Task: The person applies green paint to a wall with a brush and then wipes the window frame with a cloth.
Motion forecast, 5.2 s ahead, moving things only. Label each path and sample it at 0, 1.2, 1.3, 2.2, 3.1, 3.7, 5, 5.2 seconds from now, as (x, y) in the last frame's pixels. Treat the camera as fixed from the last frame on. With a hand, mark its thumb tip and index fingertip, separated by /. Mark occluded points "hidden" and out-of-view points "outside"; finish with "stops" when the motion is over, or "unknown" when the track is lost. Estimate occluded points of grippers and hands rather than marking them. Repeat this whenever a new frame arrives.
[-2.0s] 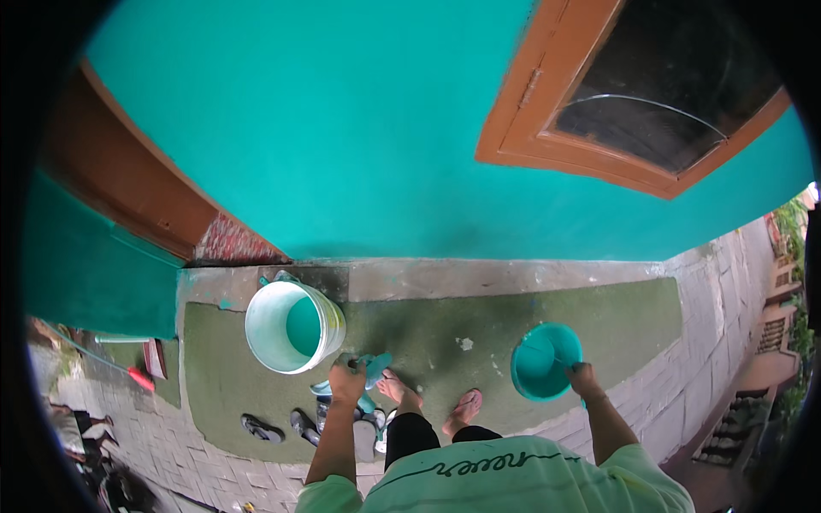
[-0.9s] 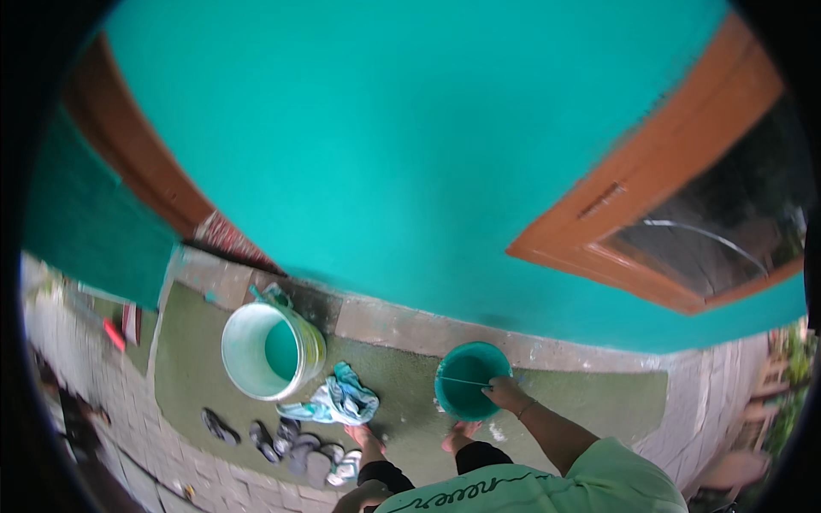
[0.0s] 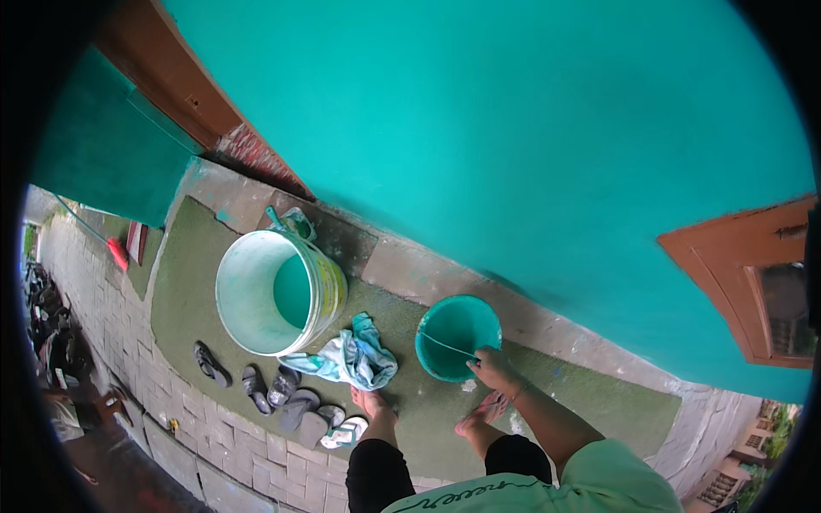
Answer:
small teal paint bucket: (458, 339) (452, 329) (446, 328) (425, 305) stops
paintbrush with blue handle: (476, 363) (467, 347) (461, 343) (443, 316) (459, 332) (439, 297) (435, 306) (433, 308)
left hand: (329, 445)/(330, 446) (365, 380)/(353, 383) (365, 382)/(351, 386) (339, 411)/(325, 410) (359, 356)/(345, 351) (349, 357)/(337, 351) (340, 362)/(331, 352) (338, 371)/(337, 354)
right hand: (465, 363)/(477, 362) (456, 347)/(469, 346) (450, 345)/(463, 343) (435, 318)/(446, 318) (434, 352)/(436, 347) (437, 303)/(444, 299) (436, 311)/(438, 307) (434, 312)/(439, 307)

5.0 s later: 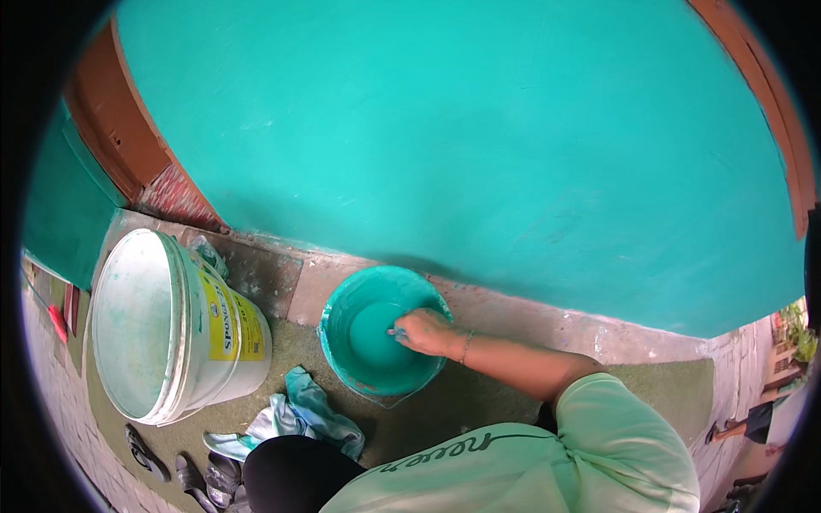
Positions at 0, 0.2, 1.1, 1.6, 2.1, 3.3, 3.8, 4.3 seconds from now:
small teal paint bucket: (384, 332) (384, 332) (387, 331) (412, 343) (422, 356) stops
paintbrush with blue handle: (398, 333) (394, 332) (424, 348) (430, 364) (524, 304) (655, 183) (515, 292) (624, 209)
left hand: (286, 439)/(273, 428) (280, 452)/(275, 428) (333, 352)/(340, 343) (352, 356)/(357, 337) (362, 362)/(363, 338) stops
right hand: (401, 339)/(403, 333) (398, 337)/(404, 330) (438, 376)/(415, 354) (465, 398)/(441, 383) (543, 342)/(528, 314) (653, 226)/(665, 207) (532, 332)/(516, 316) (620, 269)/(618, 247)

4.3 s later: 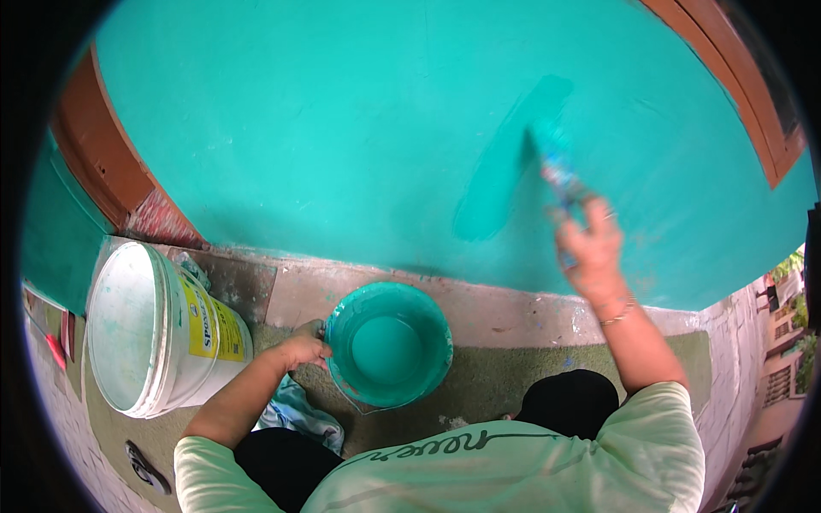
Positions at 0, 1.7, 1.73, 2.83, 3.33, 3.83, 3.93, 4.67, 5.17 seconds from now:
small teal paint bucket: (387, 345) (382, 348) (382, 348) (368, 348) (359, 358) stops
paintbrush with blue handle: (557, 173) (449, 265) (450, 260) (417, 271) (419, 269) (418, 253) (408, 279) (442, 237) (478, 226)
left hand: (332, 354)/(334, 332) (297, 333)/(297, 315) (298, 333)/(297, 315) (316, 361)/(315, 368) (305, 378)/(304, 371) stops
right hand: (564, 234)/(554, 210) (468, 287)/(451, 278) (471, 281)/(455, 270) (430, 291)/(417, 281) (429, 291)/(420, 278) (430, 284)/(419, 270) (427, 297)/(414, 284) (455, 283)/(444, 272) (486, 264)/(474, 244)

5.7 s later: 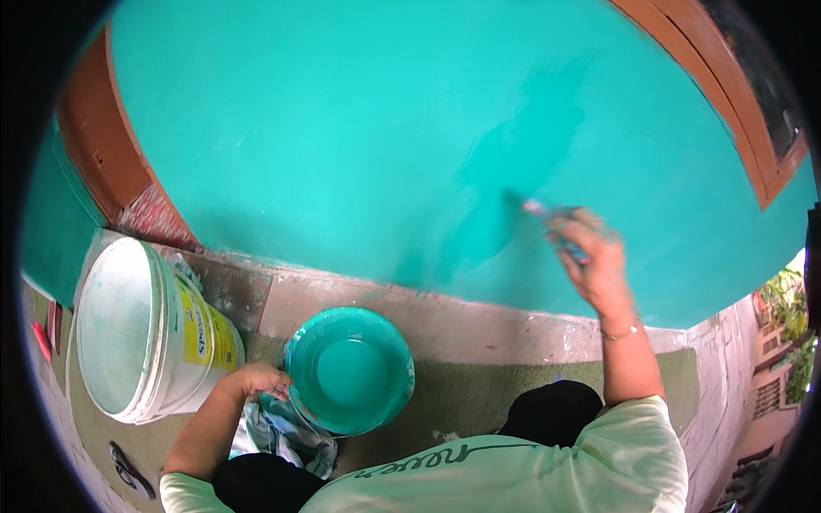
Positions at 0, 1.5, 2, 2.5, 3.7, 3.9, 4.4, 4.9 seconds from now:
paintbrush with blue handle: (540, 213) (625, 137) (607, 49) (660, 91) outside (609, 25) (724, 163) (586, 14)
right hand: (562, 244)/(553, 224) (622, 196)/(622, 174) (608, 109)/(606, 97) (662, 144)/(659, 127) (571, 73)/(584, 77) (616, 89)/(620, 79) (712, 188)/(719, 175) (590, 84)/(595, 62)

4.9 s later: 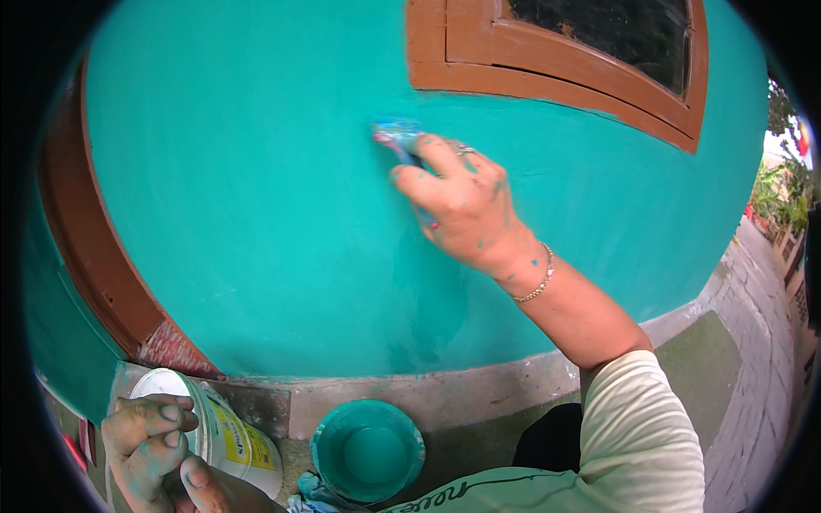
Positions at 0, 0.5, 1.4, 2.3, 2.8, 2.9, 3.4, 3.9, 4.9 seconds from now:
paintbrush with blue handle: (399, 140) (468, 124) (408, 151) (522, 167) (364, 419) (364, 430) (355, 444) (385, 437) (371, 415)
left hand: (186, 464)/(167, 426) (188, 452)/(169, 415) (211, 433)/(197, 401) (241, 401)/(232, 379) unknown
right hand: (427, 188)/(413, 178) (495, 164)/(482, 154) (424, 189)/(413, 178) (534, 203)/(528, 181) (376, 423)/(367, 417) (375, 433)/(368, 429) (362, 445)/(352, 446) (386, 437)/(390, 433) (386, 413)/(380, 406)

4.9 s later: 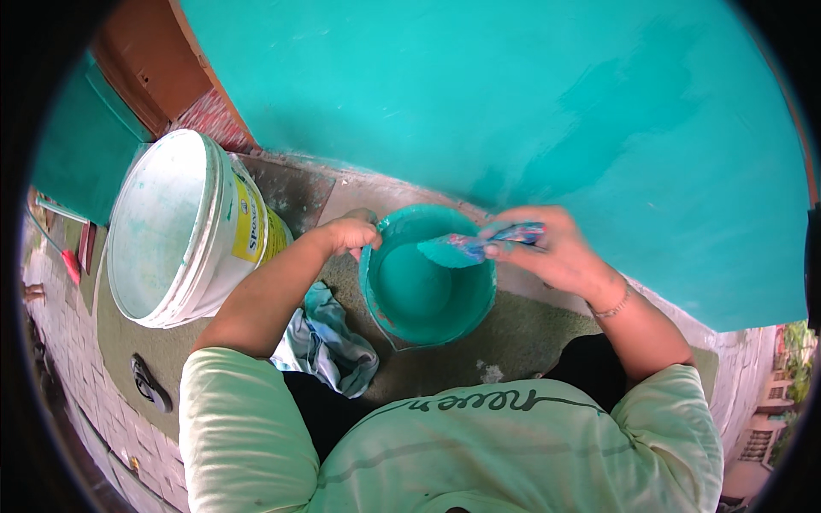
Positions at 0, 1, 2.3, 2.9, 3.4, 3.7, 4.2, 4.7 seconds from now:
small teal paint bucket: (427, 274) (504, 262) stops
paintbrush with blue handle: (472, 245) (552, 270) hidden (718, 41) hidden (667, 114) hidden (602, 131)
left hand: (378, 246)/(381, 238) (455, 261)/(455, 251) (436, 241)/(428, 236) (433, 241)/(426, 236) (431, 239)/(426, 232) (437, 239)/(431, 231) (436, 238)/(431, 232) (427, 221)/(421, 213)
right hand: (496, 251)/(489, 238) (558, 299)/(548, 271) (725, 86)/(727, 57) (712, 103)/(717, 76) (730, 83)/(728, 62) (666, 183)/(666, 153) unknown

